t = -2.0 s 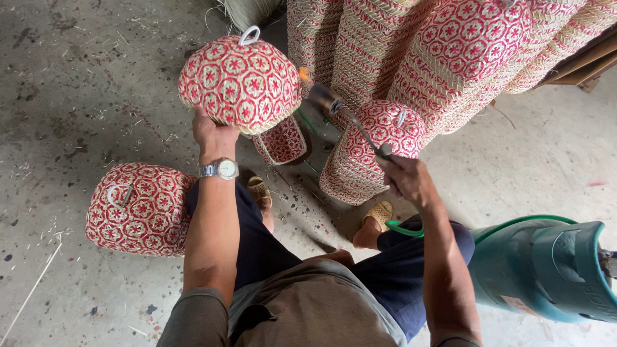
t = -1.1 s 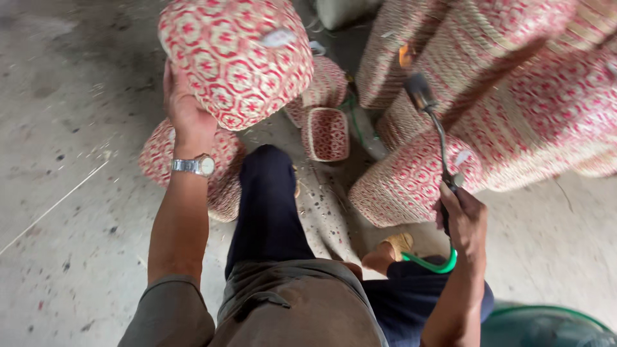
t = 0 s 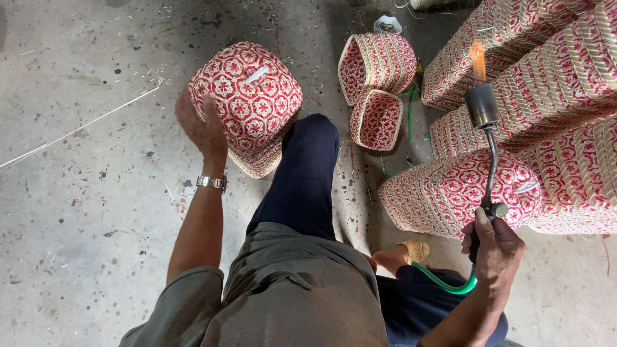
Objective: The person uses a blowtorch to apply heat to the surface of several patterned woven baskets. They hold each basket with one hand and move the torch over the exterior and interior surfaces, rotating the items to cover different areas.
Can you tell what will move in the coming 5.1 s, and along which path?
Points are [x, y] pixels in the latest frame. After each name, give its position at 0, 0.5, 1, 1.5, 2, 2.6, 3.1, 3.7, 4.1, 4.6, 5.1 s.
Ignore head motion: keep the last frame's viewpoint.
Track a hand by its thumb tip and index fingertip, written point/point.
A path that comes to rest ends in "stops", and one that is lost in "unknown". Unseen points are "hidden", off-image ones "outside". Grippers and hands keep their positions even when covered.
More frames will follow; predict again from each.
gas blowtorch with green hose: [494, 159] [511, 162] [501, 156] [500, 149] [472, 140] [460, 140] [464, 162] [484, 176] [484, 190] [498, 195] [507, 200]
red patterned woven basket with white loop: [377, 120] [377, 120] [377, 120] [377, 120] [361, 124] [355, 161] [392, 94] [410, 86] [414, 66] [413, 81] [409, 104]
left hand: [207, 98]/[185, 86] [238, 59]/[236, 49] [248, 73]/[227, 45] [386, 125]/[381, 110] [355, 129]/[331, 116] [348, 177]/[340, 176] [373, 130]/[364, 116] [378, 128]/[372, 104] [372, 106]/[378, 77] [371, 106]/[378, 86] [363, 108]/[373, 88]
right hand: [480, 212]/[469, 225] [495, 211]/[484, 223] [486, 204]/[473, 217] [479, 193]/[466, 207] [460, 182]/[455, 182] [452, 182]/[448, 193] [464, 208]/[462, 216] [473, 224]/[468, 231] [478, 241]/[473, 237] [490, 244]/[481, 244] [501, 246]/[486, 259]

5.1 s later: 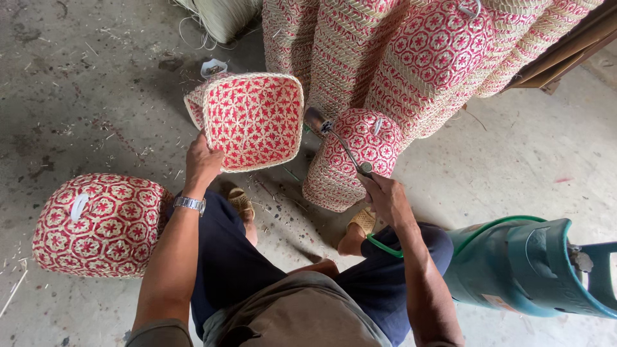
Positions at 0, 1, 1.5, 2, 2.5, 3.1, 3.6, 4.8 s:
gas blowtorch with green hose: [344, 146] [325, 139] [306, 151] [374, 91] [350, 85] [368, 98] [343, 92] [295, 155]
red patterned woven basket with white loop: [253, 121] [269, 140] [281, 141] [297, 139] [297, 162] [290, 145] [300, 179] [233, 115]
left hand: [217, 151]/[213, 132] [232, 156]/[219, 127] [245, 160]/[239, 138] [250, 164]/[252, 156] [246, 171]/[253, 165] [274, 195]/[264, 183] [260, 181]/[262, 182] [230, 166]/[217, 155]
right hand: [363, 178]/[365, 192] [349, 169]/[348, 180] [334, 185]/[337, 194] [359, 141]/[364, 145] [342, 140]/[348, 133] [351, 147]/[361, 153] [344, 142]/[359, 144] [316, 191]/[323, 182]

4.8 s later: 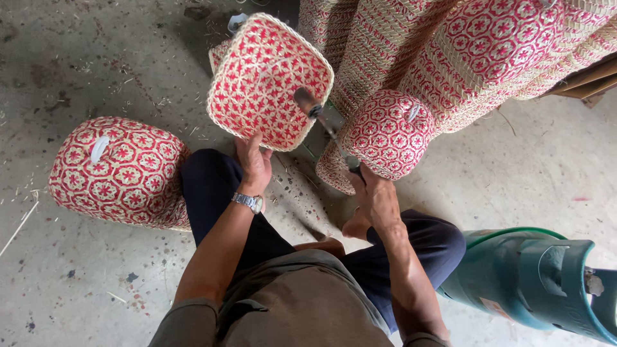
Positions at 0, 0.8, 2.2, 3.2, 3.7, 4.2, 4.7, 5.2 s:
gas blowtorch with green hose: [333, 135] [325, 133] [370, 132] [370, 142] [377, 138] [379, 143] [383, 147] [374, 154]
red patterned woven basket with white loop: [270, 82] [247, 77] [261, 78] [268, 90] [271, 82] [274, 81] [294, 96] [286, 112]
left hand: [259, 135]/[246, 122] [250, 132]/[239, 125] [249, 124]/[251, 122] [225, 88]/[227, 95] [224, 73]/[222, 71] [241, 61]/[235, 39] [273, 71]/[271, 47] [275, 84]/[278, 69]
right hand: [348, 176]/[357, 168] [344, 175]/[352, 167] [383, 175]/[387, 181] [383, 174]/[387, 191] [395, 179]/[389, 194] [398, 185]/[394, 202] [401, 186]/[397, 199] [398, 192]/[396, 211]

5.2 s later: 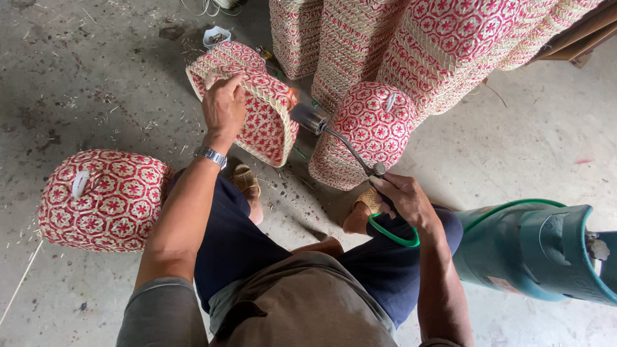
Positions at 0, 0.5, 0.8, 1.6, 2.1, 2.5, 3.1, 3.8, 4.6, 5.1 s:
gas blowtorch with green hose: [347, 145] [329, 142] [330, 140] [354, 125] [354, 123] [360, 129] [355, 131] [342, 134] [337, 111] [337, 145]
red patterned woven basket with white loop: [258, 116] [269, 118] [269, 126] [247, 103] [238, 98] [232, 92] [228, 88] [231, 75] [240, 83] [231, 85]
left hand: [243, 90]/[243, 75] [253, 122]/[238, 95] [244, 124]/[247, 116] [198, 98]/[206, 105] [181, 108]/[195, 97] [184, 109]/[201, 97] [181, 108]/[195, 93] [181, 100]/[194, 88] [206, 96]/[216, 97] [194, 93]/[205, 91]
right hand: [376, 179]/[377, 198] [359, 177]/[355, 181] [358, 178]/[355, 173] [381, 157]/[383, 175] [384, 158]/[385, 176] [392, 164]/[388, 175] [387, 167]/[388, 184] [373, 169]/[372, 179] [367, 150]/[374, 166] [367, 172]/[360, 170]

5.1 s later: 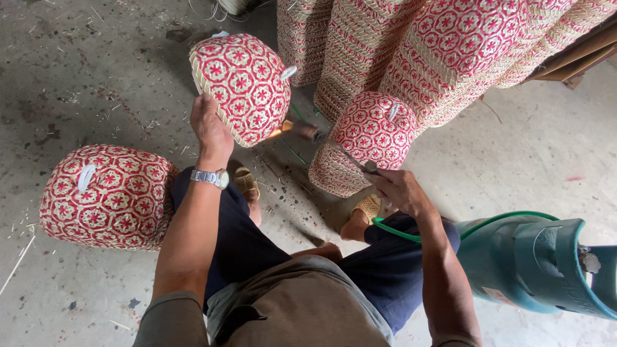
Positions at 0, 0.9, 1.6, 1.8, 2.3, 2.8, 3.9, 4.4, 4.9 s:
gas blowtorch with green hose: [342, 151] [351, 141] [359, 142] [334, 133] [386, 112] [376, 117] [341, 122] [343, 121] [356, 114]
red patterned woven basket with white loop: [241, 89] [248, 103] [241, 81] [244, 86] [208, 68] [121, 57] [97, 185] [99, 183] [97, 190]
left hand: [205, 94]/[215, 94] [221, 99]/[230, 101] [200, 98]/[212, 85] [217, 96]/[223, 93] [163, 107]/[173, 92] [85, 120]/[91, 97] [34, 201]/outside [125, 183]/[53, 159] [104, 184]/[44, 176]
right hand: [371, 179]/[364, 177] [387, 168]/[380, 175] [392, 167]/[396, 184] [374, 161]/[374, 169] [406, 156]/[402, 174] [394, 163]/[389, 179] [364, 164]/[361, 170] [363, 162]/[361, 170] [370, 158]/[366, 170]

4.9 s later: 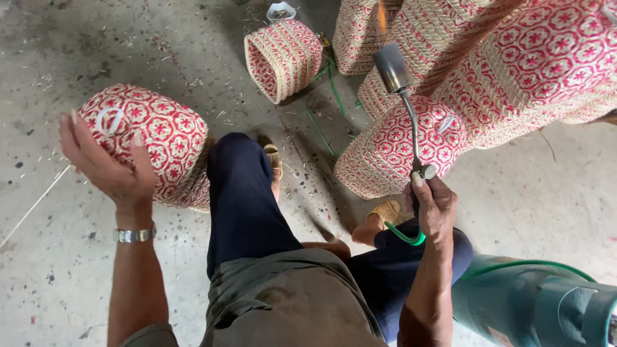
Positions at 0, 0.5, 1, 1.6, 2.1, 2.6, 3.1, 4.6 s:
gas blowtorch with green hose: [414, 125] [365, 90] [367, 93] [361, 103] [355, 105] [363, 103] [370, 116] [413, 126]
red patterned woven basket with white loop: hidden hidden hidden hidden hidden [244, 100] [282, 29] [261, 81]
short stack of nested woven baskets: [282, 60] [282, 60] [273, 43] [279, 81] [295, 102] [301, 118] stops
left hand: [138, 140]/[81, 120] [273, 95]/[266, 81] [266, 74]/[257, 76] [288, 106]/[283, 108] [294, 114]/[285, 120] [282, 102]/[277, 106] [271, 56]/[266, 30] [198, 56]/[195, 60]
right hand: [417, 176]/[408, 188] [366, 141]/[373, 146] [366, 136]/[368, 140] [365, 143]/[368, 141] [367, 149]/[371, 139] [373, 149]/[379, 142] [390, 161]/[390, 162] [435, 177]/[434, 194]

